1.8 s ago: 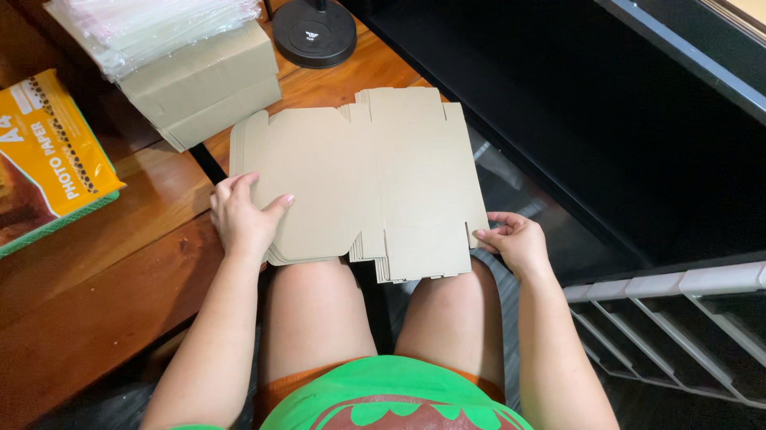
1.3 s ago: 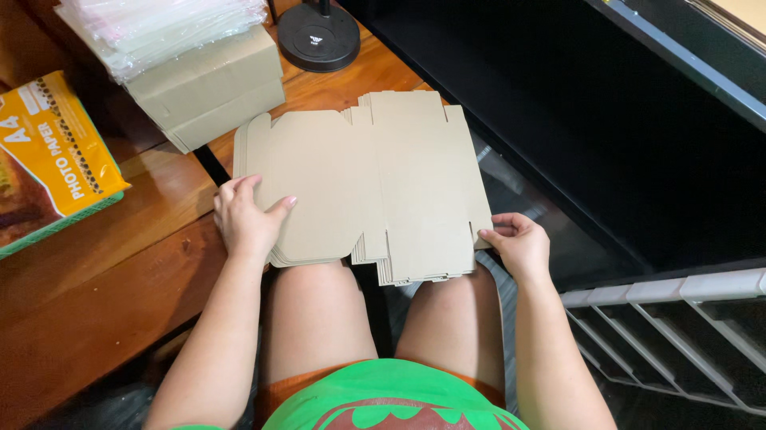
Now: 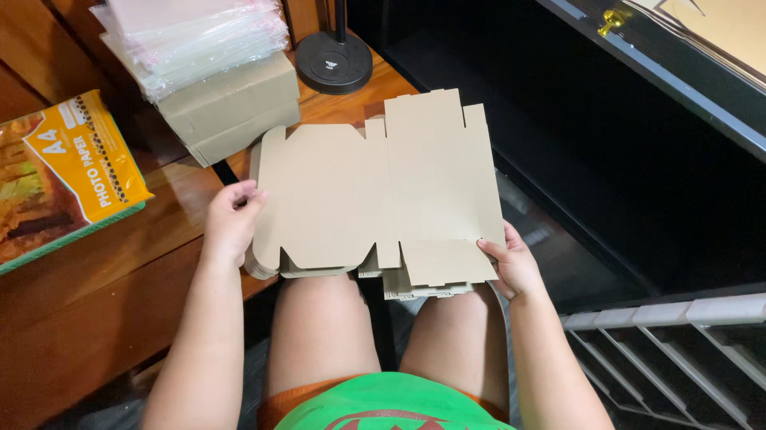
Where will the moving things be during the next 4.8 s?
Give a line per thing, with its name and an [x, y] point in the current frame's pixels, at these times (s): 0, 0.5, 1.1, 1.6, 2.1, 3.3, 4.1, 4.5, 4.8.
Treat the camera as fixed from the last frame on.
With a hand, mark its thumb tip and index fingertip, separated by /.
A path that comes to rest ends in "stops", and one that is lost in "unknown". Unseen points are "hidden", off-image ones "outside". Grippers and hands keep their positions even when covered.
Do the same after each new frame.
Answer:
flat die-cut cardboard box blank: [383, 195] [392, 185] [436, 182] [430, 151] [387, 125] [411, 137] outside outside outside
left hand: [264, 192]/[251, 183] [316, 158]/[317, 143] [397, 185]/[370, 162] [391, 171]/[375, 152] [401, 177]/[373, 152] [313, 164]/[295, 147] [580, 25]/[564, 8] outside outside
right hand: [476, 242]/[487, 217] [468, 238]/[477, 216] [461, 230]/[474, 206] [492, 215]/[477, 215] [465, 215]/[468, 215] [493, 209]/[505, 199] outside outside outside

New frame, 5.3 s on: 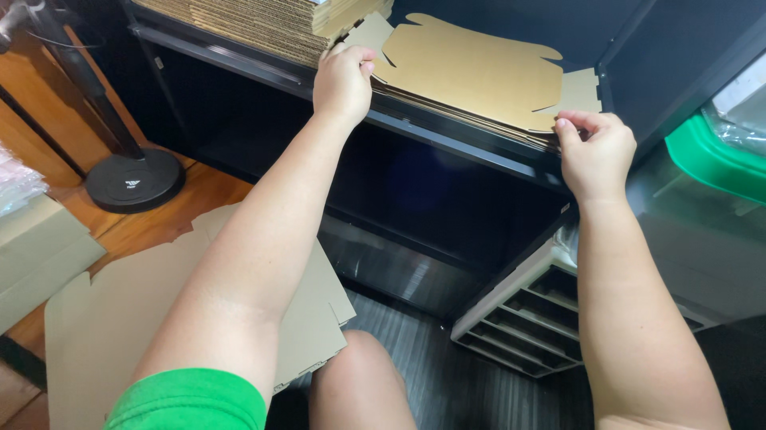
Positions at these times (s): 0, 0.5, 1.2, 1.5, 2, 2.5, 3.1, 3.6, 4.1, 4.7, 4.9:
flat die-cut cardboard box blank: [473, 72] [468, 82] [468, 83] [310, 105] stops
flat die-cut cardboard box blank: [287, 311] [287, 311] [287, 311] [287, 311] [287, 311] [287, 311] [164, 325] [158, 328] [152, 331] [161, 330] [163, 329]
left hand: [364, 62]/[373, 56] [375, 75]/[373, 72] [378, 80]/[378, 84] [364, 84]/[349, 66] [199, 256]/[179, 246] [100, 371]/[59, 368] [101, 371]/[61, 370] [91, 369]/[56, 371] stops
right hand: [563, 121]/[561, 115] [550, 130]/[555, 126] [549, 136]/[554, 136] [557, 131]/[567, 123] [420, 204]/[419, 198] [348, 274]/[349, 267] [328, 285]/[339, 274] [326, 288]/[337, 278] [323, 289]/[334, 280] [327, 280]/[339, 269] [333, 280]/[338, 265]

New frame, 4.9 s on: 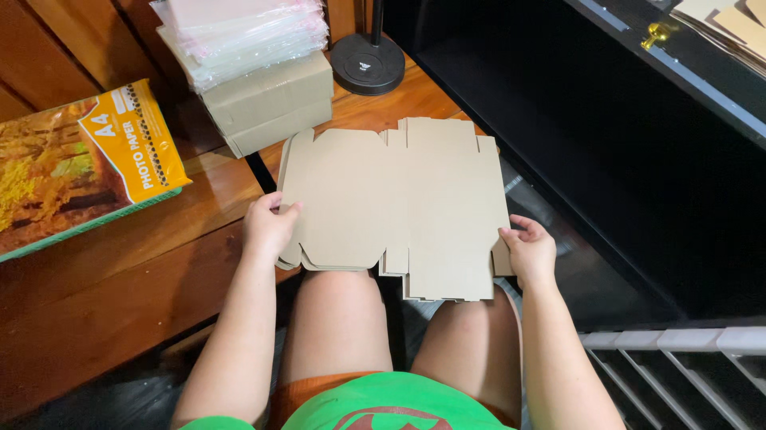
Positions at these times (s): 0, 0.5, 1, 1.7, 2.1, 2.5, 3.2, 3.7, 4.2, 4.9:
flat die-cut cardboard box blank: [395, 204] [397, 205] [399, 201] [418, 196] [448, 188] [448, 169] [450, 167] [431, 184] stops
left hand: [301, 204]/[280, 197] [292, 204]/[280, 193] [293, 199]/[283, 183] [365, 164]/[393, 154] [400, 218]/[394, 198] [367, 179]/[335, 181] [415, 196]/[404, 200] [375, 192]/[369, 188] [367, 196]/[320, 167] [373, 213]/[362, 182]
right hand: [505, 229]/[514, 218] [508, 231]/[513, 219] [508, 233]/[511, 225] [490, 230]/[496, 220] [475, 223]/[479, 215] [467, 205]/[470, 194] [412, 213]/[445, 191] [539, 202]/[501, 200] [490, 217]/[509, 215] [482, 234]/[495, 208]

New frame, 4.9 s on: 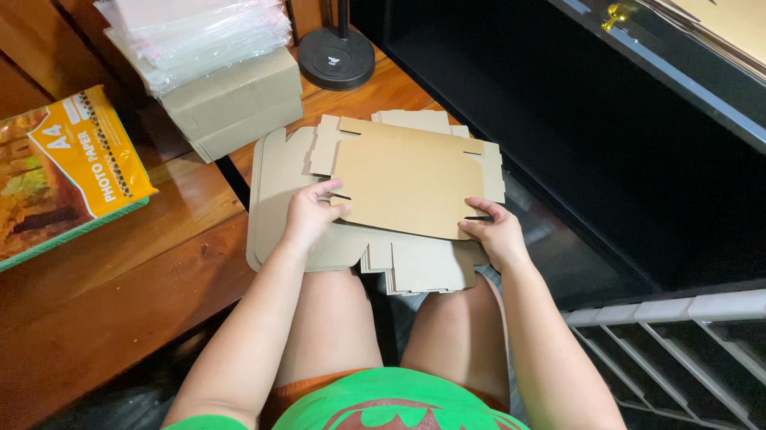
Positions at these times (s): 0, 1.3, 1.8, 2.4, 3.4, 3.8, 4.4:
flat die-cut cardboard box blank: [407, 177] [742, 61] outside outside outside [702, 27] [702, 27]
left hand: [350, 213]/[337, 181] [557, 82]/[553, 25] outside outside [683, 13]/outside [653, 4]/outside [318, 196]/[305, 179]
right hand: [460, 227]/[471, 200] outside outside outside outside outside [539, 207]/[544, 200]

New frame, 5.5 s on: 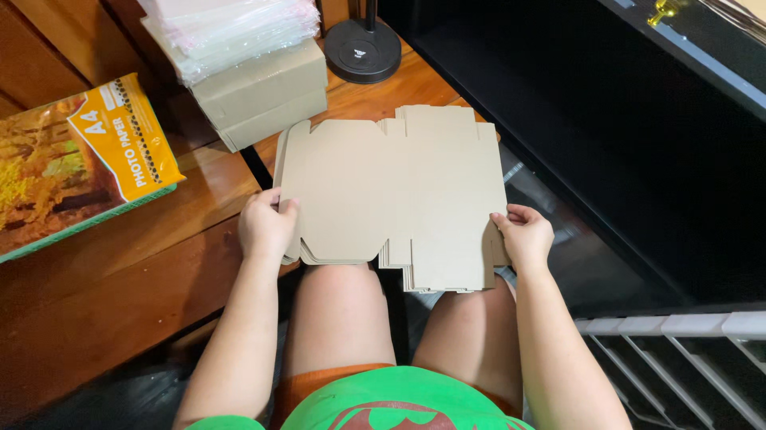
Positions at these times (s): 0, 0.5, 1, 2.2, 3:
flat die-cut cardboard box blank: [393, 193] [393, 196] [409, 194] [468, 196] [437, 128]
left hand: [296, 202]/[279, 193] [280, 193]/[276, 187] [320, 155]/[328, 151] [422, 192]/[411, 185] [445, 175]/[423, 156]
right hand: [494, 217]/[511, 209] [506, 210]/[514, 200] [511, 212]/[510, 202] [551, 201]/[519, 206] [487, 219]/[493, 209]

